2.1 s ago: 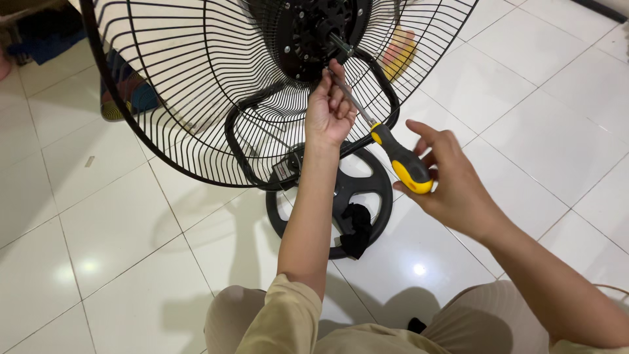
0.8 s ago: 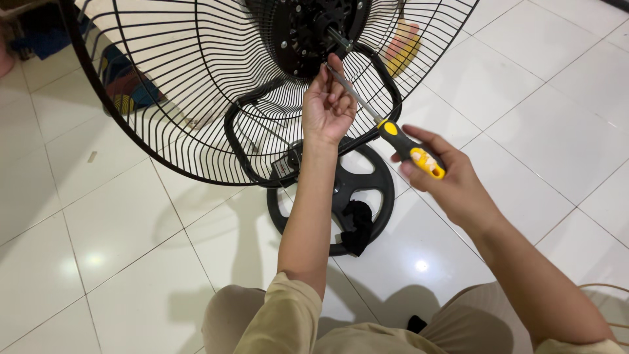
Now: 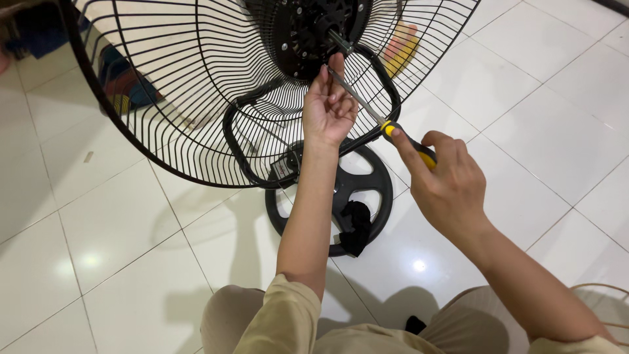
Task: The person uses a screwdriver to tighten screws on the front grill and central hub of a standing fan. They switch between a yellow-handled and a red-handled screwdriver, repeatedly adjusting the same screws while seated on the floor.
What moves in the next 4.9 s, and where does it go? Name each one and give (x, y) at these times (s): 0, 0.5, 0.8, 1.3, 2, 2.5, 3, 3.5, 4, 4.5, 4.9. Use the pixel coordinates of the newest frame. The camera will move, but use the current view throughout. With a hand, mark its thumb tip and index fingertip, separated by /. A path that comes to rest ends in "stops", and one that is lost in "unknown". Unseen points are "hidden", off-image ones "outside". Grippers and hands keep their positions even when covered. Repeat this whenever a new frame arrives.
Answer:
yellow and black screwdriver: (389, 129) (394, 133) (394, 135) (406, 152) (511, 181) outside outside outside outside outside outside
small silver screw: (326, 66) (325, 67) (326, 69) (335, 76) (456, 102) (615, 192) outside outside outside outside outside
left hand: (323, 68)/(333, 61) (324, 70)/(334, 63) (325, 72)/(335, 65) (336, 81)/(341, 68) (450, 107)/(463, 106) (605, 192)/(618, 200) outside outside outside outside outside
right hand: (425, 154)/(396, 127) (408, 160)/(408, 140) (407, 160)/(407, 139) (419, 178)/(419, 155) (520, 209)/(512, 193) (610, 287)/(620, 264) outside outside outside outside outside

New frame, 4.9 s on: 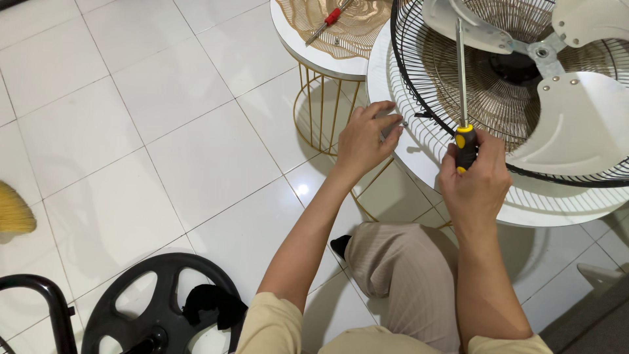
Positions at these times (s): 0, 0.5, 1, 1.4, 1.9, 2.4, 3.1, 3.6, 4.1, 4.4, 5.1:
yellow and black screwdriver: (465, 133) (464, 135) (355, 161) (246, 200) (90, 328) outside outside outside outside outside outside
left hand: (398, 130)/(400, 121) (399, 133)/(401, 123) (335, 138)/(330, 127) (215, 184)/(210, 169) (31, 344)/(42, 317) outside outside outside outside outside outside
right hand: (453, 147)/(474, 135) (454, 150)/(474, 138) (356, 178)/(366, 153) (256, 217)/(252, 185) (128, 333)/(113, 306) outside outside outside outside outside outside

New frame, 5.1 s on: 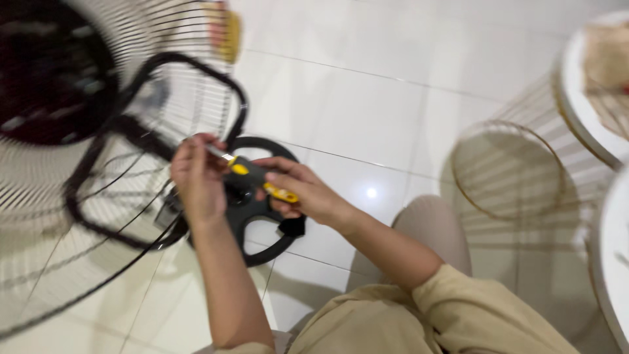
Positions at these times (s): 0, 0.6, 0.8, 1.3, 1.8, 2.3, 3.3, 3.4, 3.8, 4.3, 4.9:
yellow and black screwdriver: (237, 165) (266, 155) (258, 154) (243, 159) (224, 168) (217, 182) (195, 172) (195, 171) (199, 157) (191, 167) (205, 144)
left hand: (196, 138)/(207, 140) (223, 122)/(236, 131) (213, 128)/(226, 131) (196, 140)/(200, 138) (164, 155)/(178, 161) (153, 176)/(177, 186) (132, 197)/(159, 200) (140, 192)/(166, 200) (149, 175)/(149, 174) (125, 176)/(100, 169) (127, 180)/(85, 170)
right hand: (269, 175)/(253, 164) (293, 172)/(282, 155) (291, 180)/(283, 158) (283, 163)/(265, 156) (260, 175)/(244, 161) (255, 192)/(237, 174) (234, 193)/(220, 167) (233, 192)/(220, 167) (235, 182)/(223, 155) (231, 182)/(219, 162) (246, 152)/(232, 137)

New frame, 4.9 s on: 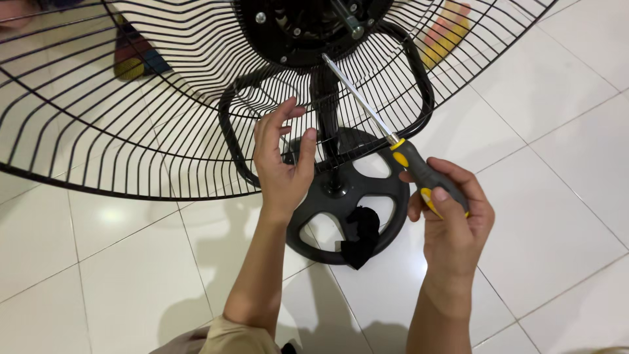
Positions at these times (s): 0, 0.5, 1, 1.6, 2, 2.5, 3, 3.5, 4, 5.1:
yellow and black screwdriver: (401, 148) (404, 151) (378, 155) (372, 153) (371, 156) (369, 156) (372, 157) (366, 157) (333, 164) (344, 178)
small silver screw: (283, 59) (283, 59) (283, 59) (283, 59) (283, 59) (283, 59) (283, 59) (283, 59) (240, 65) (254, 91)
left hand: (313, 129)/(293, 98) (314, 126)/(293, 95) (316, 125)/(294, 93) (317, 125)/(294, 93) (314, 127)/(292, 94) (314, 127)/(292, 94) (315, 129)/(294, 96) (312, 130)/(289, 96) (291, 127)/(299, 108) (49, 97)/(152, 48)
right hand: (436, 188)/(432, 162) (434, 191)/(431, 165) (409, 197)/(406, 169) (404, 193)/(401, 166) (403, 195)/(400, 167) (402, 196)/(398, 170) (404, 197)/(399, 170) (396, 198)/(400, 174) (346, 218)/(359, 185) (382, 205)/(355, 177)

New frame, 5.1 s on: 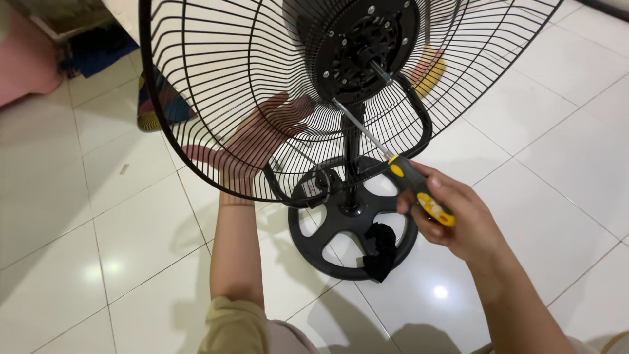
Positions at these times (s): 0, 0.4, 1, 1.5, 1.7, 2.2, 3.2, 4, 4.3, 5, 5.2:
yellow and black screwdriver: (397, 165) (387, 168) (395, 162) (397, 154) (379, 163) (379, 178) (383, 166) (398, 163) (392, 168) (399, 161) (398, 158)
left hand: (177, 114)/(242, 80) (190, 115)/(247, 85) (190, 124)/(234, 93) (221, 213)/(226, 195) (334, 148)/(345, 146) (360, 142)/(374, 145) (224, 159)/(225, 120) (224, 159)/(224, 122) stops
right hand: (433, 179)/(403, 166) (396, 200)/(393, 163) (414, 195)/(401, 160) (434, 187)/(414, 173) (397, 190)/(391, 190) (434, 200)/(389, 180) (398, 209)/(390, 161) (428, 170)/(408, 158) (403, 188)/(406, 162) (412, 185)/(424, 175) (426, 178)/(423, 166)

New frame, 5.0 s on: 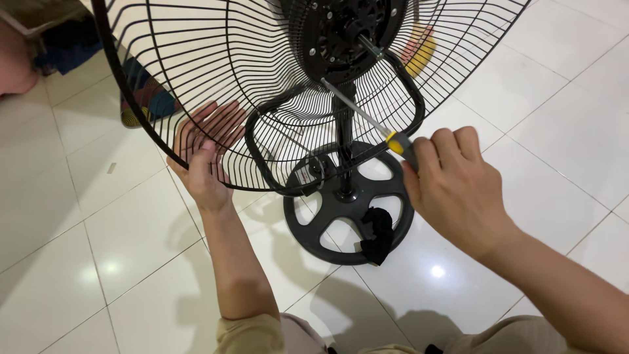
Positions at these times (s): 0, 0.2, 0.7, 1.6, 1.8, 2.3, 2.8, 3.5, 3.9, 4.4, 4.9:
yellow and black screwdriver: (395, 141) (394, 137) (395, 143) (397, 147) (400, 143) (393, 136) (408, 125) (382, 120) (376, 119) (395, 137) (391, 136)
small silver screw: (322, 80) (322, 81) (327, 80) (329, 85) (328, 85) (331, 82) (338, 78) (331, 80) (331, 75) (338, 76) (337, 69)
left hand: (211, 146)/(207, 108) (212, 146)/(208, 108) (220, 150)/(214, 112) (223, 155)/(217, 117) (226, 158)/(219, 119) (222, 159)/(216, 119) (228, 158)/(223, 117) (207, 151)/(148, 129) (326, 117)/(345, 112) (339, 92)/(353, 98) (333, 89)/(352, 90)
right hand: (409, 164)/(421, 153) (423, 156)/(420, 143) (403, 158)/(412, 135) (393, 166)/(398, 166) (401, 156)/(409, 136) (414, 170)/(396, 122) (421, 133)/(401, 110) (426, 165)/(393, 113) (414, 164)/(393, 117) (406, 175)/(387, 130) (414, 193)/(422, 148)

